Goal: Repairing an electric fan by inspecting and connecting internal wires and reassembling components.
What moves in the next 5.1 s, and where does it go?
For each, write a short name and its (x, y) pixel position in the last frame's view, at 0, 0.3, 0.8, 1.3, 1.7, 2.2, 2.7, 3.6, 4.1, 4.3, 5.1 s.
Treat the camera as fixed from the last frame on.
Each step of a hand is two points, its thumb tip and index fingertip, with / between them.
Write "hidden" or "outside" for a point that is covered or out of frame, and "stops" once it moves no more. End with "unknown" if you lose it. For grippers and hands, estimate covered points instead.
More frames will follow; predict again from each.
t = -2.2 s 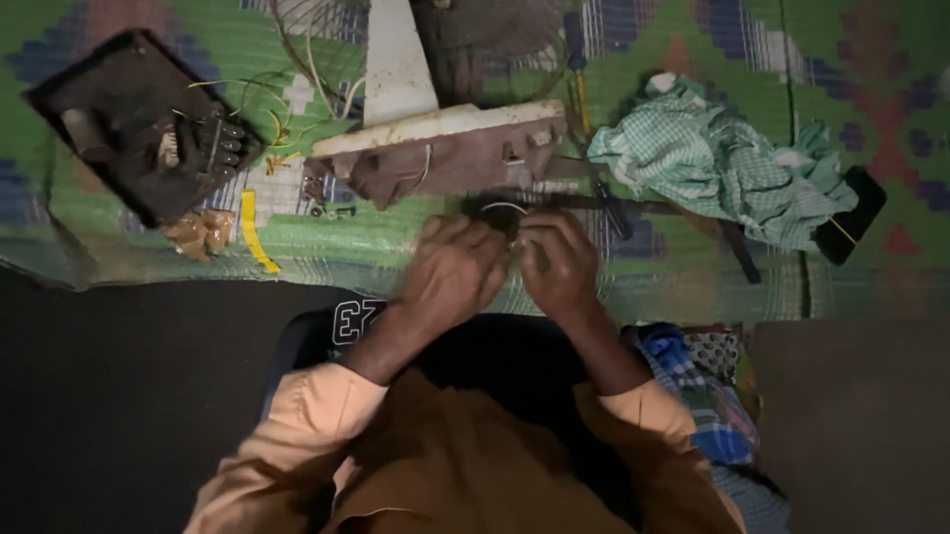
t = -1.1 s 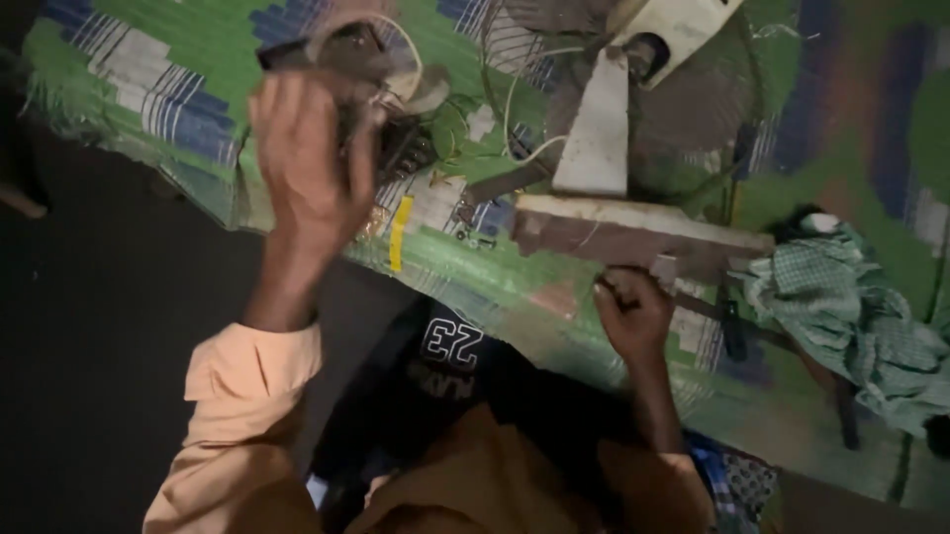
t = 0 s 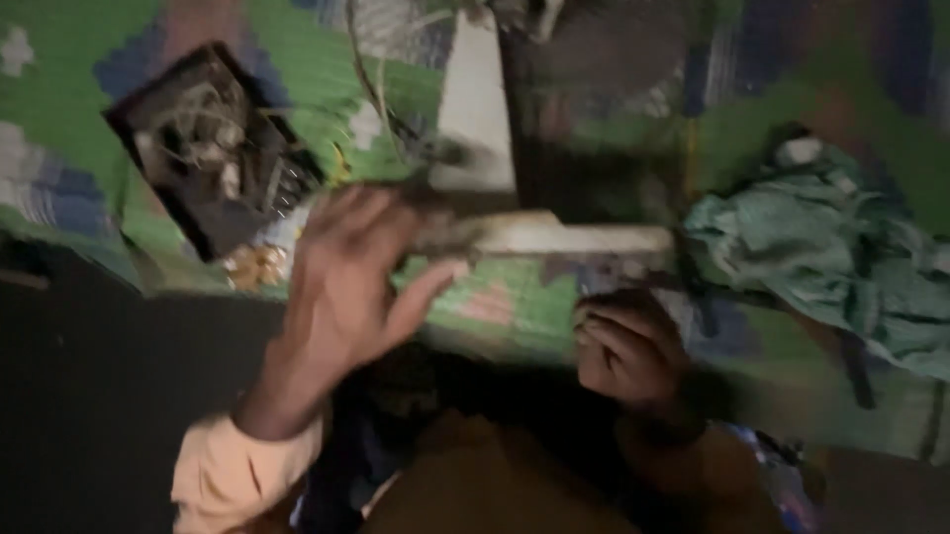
white table fan: (475, 74) (572, 98) (560, 145) (546, 174) (494, 158) (510, 148) (509, 154) (502, 159) (520, 132) stops
white fan motor cable: (380, 74) (380, 74) (380, 74) (380, 74) (380, 74) (380, 74) (418, 151) (410, 167) (424, 137) (421, 142) (418, 149)
left hand: (462, 263)/(436, 215) (569, 186)/(530, 177) (559, 240)/(523, 234) (422, 310)/(399, 265) (430, 368)/(448, 267) (417, 327)/(455, 255) (424, 335)/(462, 261) (418, 325)/(458, 265) (476, 187)/(484, 159) (478, 195)/(478, 180) (465, 198)/(464, 186)
right hand: (581, 324)/(591, 312) (618, 244)/(633, 220) (628, 287)/(644, 273) (673, 305)/(699, 265) (659, 284)/(683, 244) (591, 351)/(610, 339) (534, 300)/(541, 293) (547, 301)/(552, 292) (532, 302)/(554, 283) (531, 302)/(550, 284) (546, 287)/(547, 277)

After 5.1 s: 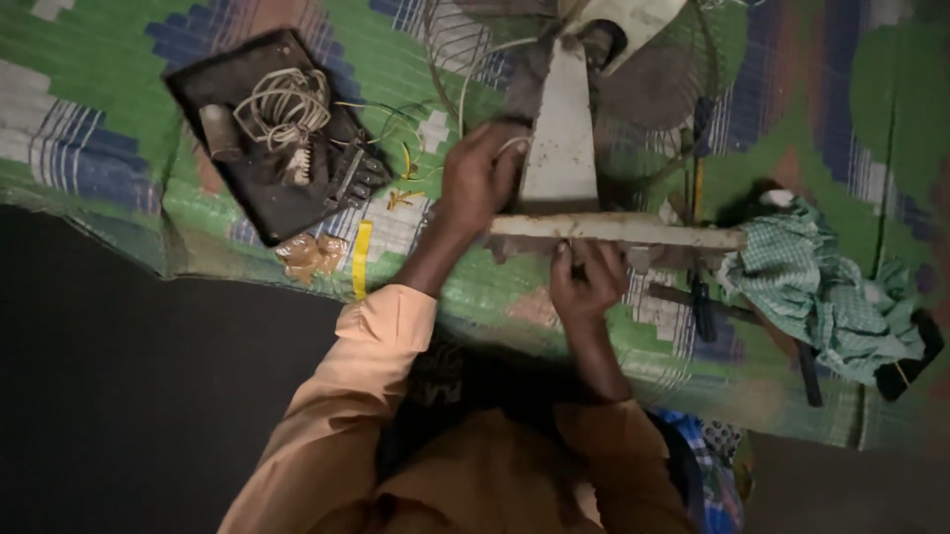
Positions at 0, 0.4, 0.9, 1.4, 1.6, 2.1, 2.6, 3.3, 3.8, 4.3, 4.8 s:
white fan motor cable: (462, 107) (461, 100) (464, 104) (473, 110) (475, 114) (495, 136) (481, 122) (503, 110) (510, 120) (510, 120) (514, 132)
left hand: (519, 146)/(520, 135) (517, 142)/(517, 132) (512, 146)/(517, 135) (518, 149)/(528, 137) (523, 157)/(533, 145) (491, 140)/(469, 97) (510, 145)/(489, 103) (512, 140)/(509, 124) (515, 147)/(522, 135) (514, 141)/(519, 121) (516, 149)/(522, 124)
right hand: (570, 242)/(574, 233) (576, 253)/(575, 236) (585, 268)/(582, 255) (573, 260)/(580, 243) (578, 262)/(582, 258) (588, 295)/(587, 299) (579, 299)/(581, 301) (559, 323)/(555, 325) (601, 259)/(550, 252) (545, 269)/(536, 274) (540, 278)/(553, 228)

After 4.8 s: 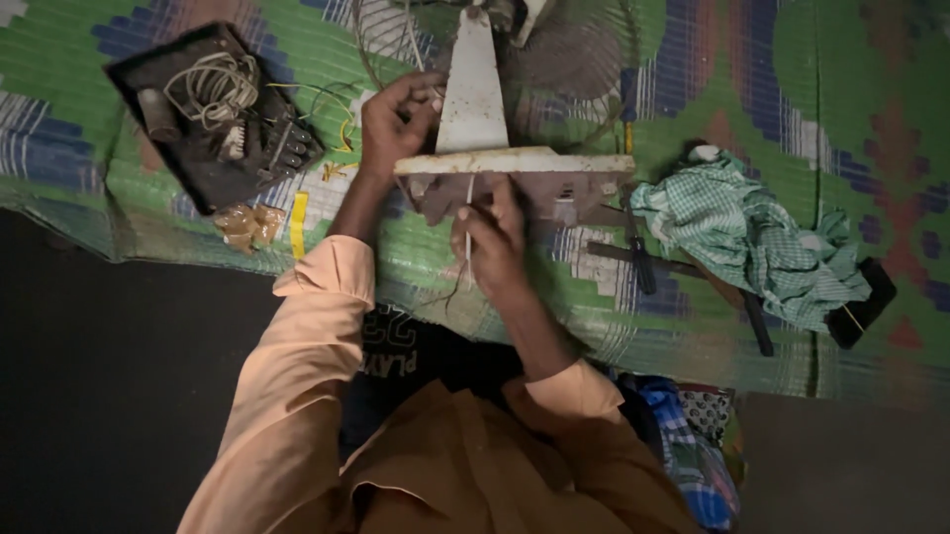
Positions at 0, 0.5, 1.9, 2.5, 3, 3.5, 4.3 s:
white fan motor cable: (433, 89) (434, 85) (407, 83) (396, 82) (379, 80) (385, 82) (371, 87)
left hand: (436, 105)/(438, 80) (443, 108)/(440, 85) (435, 100)/(431, 86) (431, 95)/(434, 96) (408, 83)/(415, 99) (446, 95)/(448, 103) (412, 93)/(411, 97)
right hand: (463, 212)/(472, 167) (462, 183)/(471, 150) (472, 192)/(469, 180) (503, 194)/(502, 176) (491, 191)/(491, 178) (501, 185)/(502, 175) (497, 181)/(495, 185)

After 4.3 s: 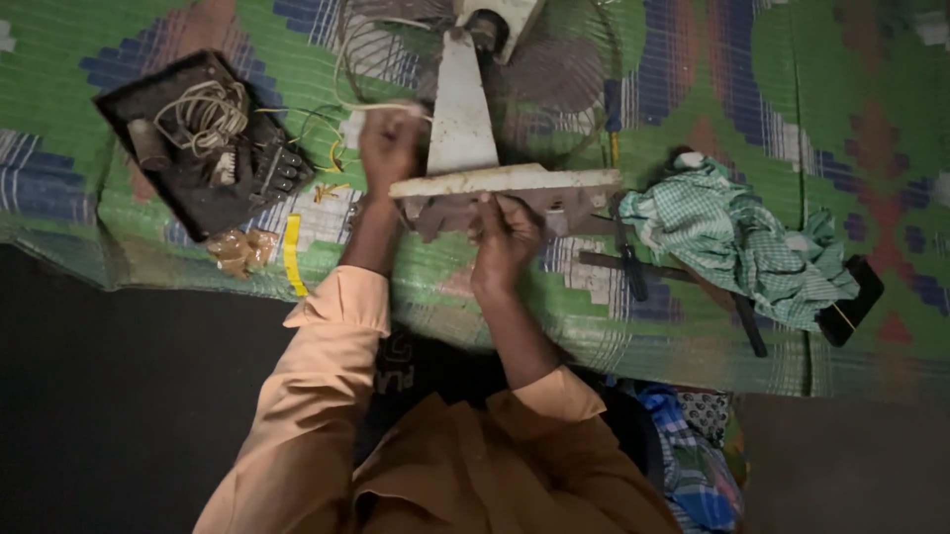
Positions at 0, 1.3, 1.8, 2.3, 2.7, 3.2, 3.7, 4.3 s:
white table fan: (460, 86) (460, 86) (459, 50) (465, 49) (466, 65) stops
white fan motor cable: (359, 107) (351, 78) (319, 59) outside (545, 103) (569, 129) (581, 129) (584, 103)
left hand: (400, 112)/(400, 115) (425, 112)/(425, 121) (386, 97)/(396, 100) (273, 40)/(305, 45) (517, 235)/(533, 197) (454, 253)/(464, 256) (478, 288)/(482, 284) (472, 263)/(486, 285)
right hand: (487, 196)/(484, 200) (575, 142)/(581, 120) (491, 145)/(493, 84) (500, 148)/(504, 91) (559, 87)/(534, 51) (573, 89)/(568, 80) (562, 56)/(565, 60) (574, 55)/(583, 26)

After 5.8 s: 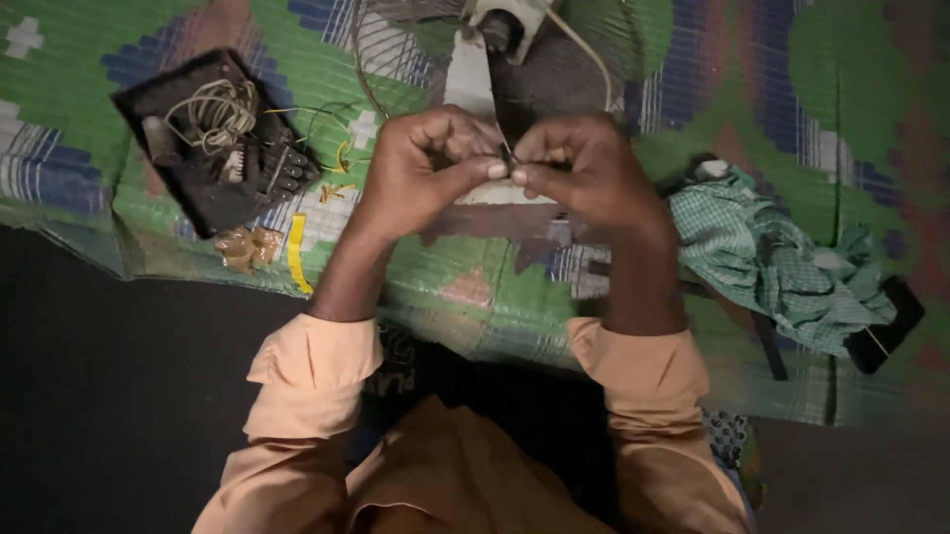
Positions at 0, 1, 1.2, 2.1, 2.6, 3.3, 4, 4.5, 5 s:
white fan motor cable: (607, 86) (612, 88) (606, 82) (608, 77) (626, 89) (623, 90) (624, 84) (621, 79) (616, 85)
left hand: (497, 170)/(492, 151) (482, 152)/(483, 143) (480, 146)/(477, 146) (439, 121)/(437, 150) (491, 169)/(489, 173) (480, 158)/(482, 164) (482, 153)/(481, 154) (491, 167)/(492, 164) (492, 172)/(483, 182)
right hand: (519, 176)/(520, 167) (520, 163)/(522, 161) (533, 161)/(534, 165) (530, 164)/(537, 164) (522, 175)/(524, 173) (532, 183)/(532, 159) (537, 162)/(538, 139) (546, 141)/(541, 142) (550, 134)/(546, 135)

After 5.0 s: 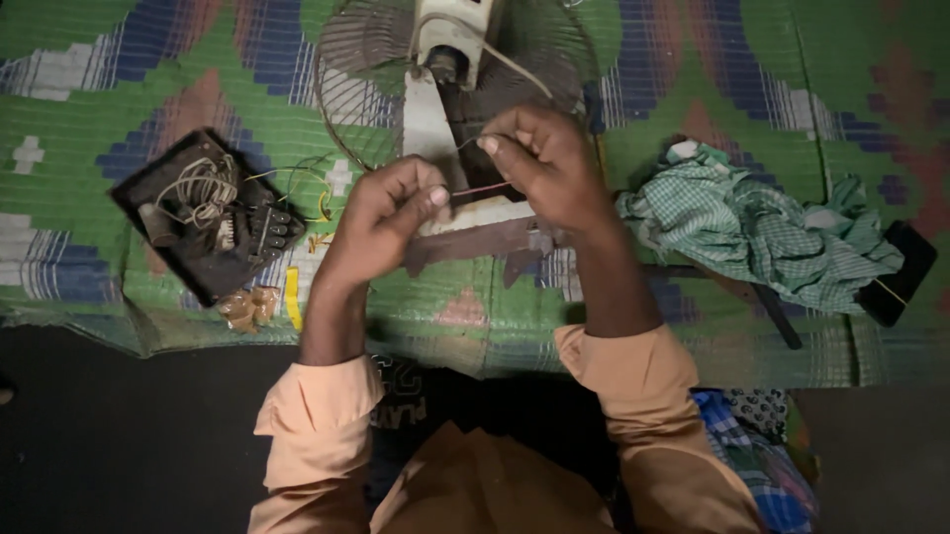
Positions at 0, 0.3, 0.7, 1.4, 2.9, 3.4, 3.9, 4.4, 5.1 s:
left hand: (441, 192)/(435, 204) (430, 197)/(430, 204) (452, 203)/(447, 159) (407, 172)/(406, 184) (451, 207)/(454, 190) (440, 194)/(442, 196) (415, 177)/(422, 187) (451, 206)/(444, 186) (440, 195)/(428, 204)
right hand: (489, 146)/(486, 148) (495, 136)/(493, 137) (487, 147)/(486, 150) (477, 165)/(476, 170) (470, 196)/(471, 190) (470, 215)/(487, 213) (468, 198)/(476, 197) (472, 198)/(475, 194) (466, 205)/(463, 195)

